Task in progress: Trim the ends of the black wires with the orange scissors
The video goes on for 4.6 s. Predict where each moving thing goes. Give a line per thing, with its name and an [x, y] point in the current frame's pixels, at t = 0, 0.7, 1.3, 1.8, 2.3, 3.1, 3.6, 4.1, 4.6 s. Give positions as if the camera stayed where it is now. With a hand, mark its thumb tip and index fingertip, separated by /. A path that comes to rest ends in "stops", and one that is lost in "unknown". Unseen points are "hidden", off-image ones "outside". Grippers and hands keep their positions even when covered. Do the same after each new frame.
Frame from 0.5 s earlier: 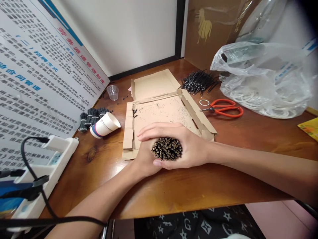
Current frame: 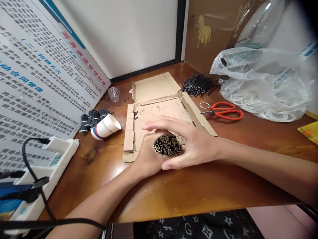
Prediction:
bundle of black wires: [167, 145] [166, 142] [166, 141] [166, 140] [165, 135] [164, 140] [170, 145] [171, 152] [173, 146]
left hand: [182, 153]/[176, 147] [182, 149]/[174, 145] [183, 145]/[177, 143] [183, 143]/[178, 126] [182, 143]/[168, 149] [180, 149]/[168, 159] [179, 152]/[177, 146] [179, 157]/[178, 148] [186, 155]/[187, 161]
right hand: [162, 169]/[142, 133] [173, 148]/[165, 139] [160, 166]/[141, 129] [160, 162]/[141, 130] [171, 107]/[153, 118] [157, 137]/[145, 132] [160, 166]/[139, 126] [161, 182]/[138, 144] [161, 163]/[144, 139]

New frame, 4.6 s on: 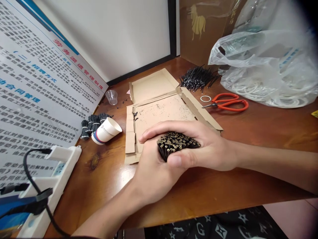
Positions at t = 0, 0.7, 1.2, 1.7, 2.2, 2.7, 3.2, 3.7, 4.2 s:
bundle of black wires: [176, 145] [173, 144] [177, 148] [177, 150] [179, 157] [178, 161] [177, 162] [177, 164] [160, 154]
left hand: [192, 154]/[193, 161] [189, 158]/[194, 155] [183, 155]/[185, 166] [189, 154]/[194, 151] [192, 160]/[198, 148] [190, 159]/[192, 150] [189, 164]/[189, 149] [180, 160]/[187, 149] [174, 149]/[179, 146]
right hand: [164, 166]/[145, 141] [162, 157]/[147, 144] [163, 171]/[146, 145] [165, 174]/[141, 143] [169, 187]/[139, 133] [170, 196]/[144, 148] [171, 196]/[146, 151] [172, 199]/[146, 153] [179, 159]/[168, 148]

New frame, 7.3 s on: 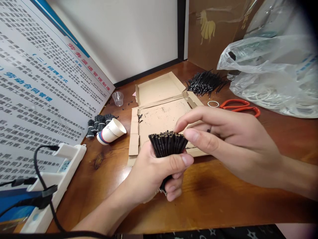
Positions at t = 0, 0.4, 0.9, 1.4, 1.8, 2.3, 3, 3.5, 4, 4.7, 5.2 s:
bundle of black wires: [167, 151] [166, 153] [166, 151] [165, 147] [166, 146] [166, 147] [171, 155] [173, 155] [172, 156] [166, 157] [168, 160]
single black wire: hidden [206, 137] [206, 138] [204, 140] [204, 142] [207, 142] [198, 143] [197, 144] [198, 145] [211, 145] [218, 144]
left hand: [200, 157]/[180, 163] [199, 158]/[182, 166] [197, 155]/[181, 166] [198, 154]/[178, 168] [199, 156]/[177, 154] [180, 155]/[172, 152] [162, 148]/[167, 152] [164, 147]/[166, 153] [160, 150]/[168, 149] [169, 158]/[175, 153] [173, 161]/[178, 157]
right hand: [184, 131]/[177, 139] [180, 142]/[176, 139] [179, 143]/[177, 141] [179, 146]/[174, 141] [180, 149]/[173, 143] [185, 150]/[175, 147] [190, 152]/[189, 157] [192, 153]/[194, 158] [192, 153]/[193, 159] [189, 158]/[194, 164] [189, 157]/[191, 160]

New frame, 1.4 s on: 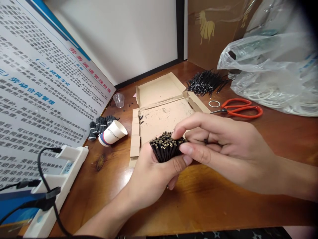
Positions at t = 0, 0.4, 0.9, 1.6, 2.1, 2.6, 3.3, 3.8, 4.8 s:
bundle of black wires: [166, 148] [167, 147] [167, 148] [173, 156] [175, 157] [173, 157] [167, 159] [170, 162] [177, 166]
single black wire: [206, 141] [206, 143] [208, 143] [200, 144] [199, 144] [199, 145] [212, 147] [219, 146] hidden
left hand: [199, 155]/[180, 169] [201, 157]/[179, 156] [181, 156]/[173, 153] [164, 149]/[168, 153] [165, 148]/[167, 154] [161, 151]/[169, 150] [171, 159]/[177, 154] [174, 162]/[179, 159] [173, 168]/[177, 168]
right hand: [180, 147]/[175, 143] [181, 150]/[174, 144] [186, 151]/[176, 149] [191, 153]/[190, 158] [193, 153]/[195, 159] [193, 154]/[195, 160] [190, 159]/[195, 165] [190, 159]/[192, 161] [193, 151]/[201, 164]

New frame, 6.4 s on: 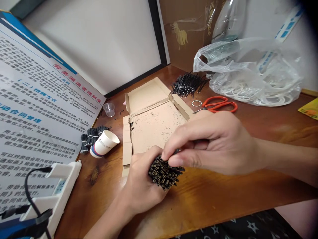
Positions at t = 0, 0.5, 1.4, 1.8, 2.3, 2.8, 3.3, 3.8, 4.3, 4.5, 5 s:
bundle of black wires: [164, 173] [161, 182] [163, 182] [163, 182] [162, 181] [164, 183] [165, 181] [163, 179] [152, 147] [159, 148] [163, 145]
single black wire: hidden hidden hidden hidden hidden hidden hidden hidden [174, 137] [174, 134] [172, 129]
left hand: [169, 170]/[170, 167] [176, 170]/[172, 173] [179, 172]/[175, 174] [177, 170]/[175, 174] [179, 174]/[173, 173] [179, 177]/[174, 176] [178, 176]/[174, 174] [176, 174]/[173, 172] [152, 151]/[151, 149] [159, 155]/[160, 149] [165, 152]/[164, 138]

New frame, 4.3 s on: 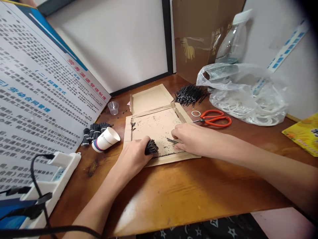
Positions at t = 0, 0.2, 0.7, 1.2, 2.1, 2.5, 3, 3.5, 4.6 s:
bundle of black wires: [151, 147] [157, 149] [161, 147] [160, 149] stops
orange scissors: [212, 119] [212, 119] [212, 119] [212, 119] [212, 119] [212, 119] [212, 119] [206, 119] [186, 130]
single black wire: [172, 141] [172, 138] [172, 133] [171, 128] [163, 134] [145, 131] [151, 135] [145, 134] hidden
thin metal needle tool: hidden hidden hidden hidden [171, 146] [173, 130] [186, 146] stops
left hand: [151, 152]/[150, 149] [157, 156]/[158, 151] [162, 154]/[163, 141] [167, 158]/[164, 137] [168, 134]/[166, 137] [153, 132]/[150, 138] [153, 137]/[152, 139] [147, 136]/[148, 138] [152, 137]/[155, 142]
right hand: [178, 143]/[180, 142] [179, 140]/[177, 141] [176, 138]/[175, 137] [177, 131]/[181, 132] [165, 143]/[168, 144] [180, 135]/[180, 136] [190, 131]/[193, 135] [213, 117]/[211, 120] [176, 132]/[184, 132]

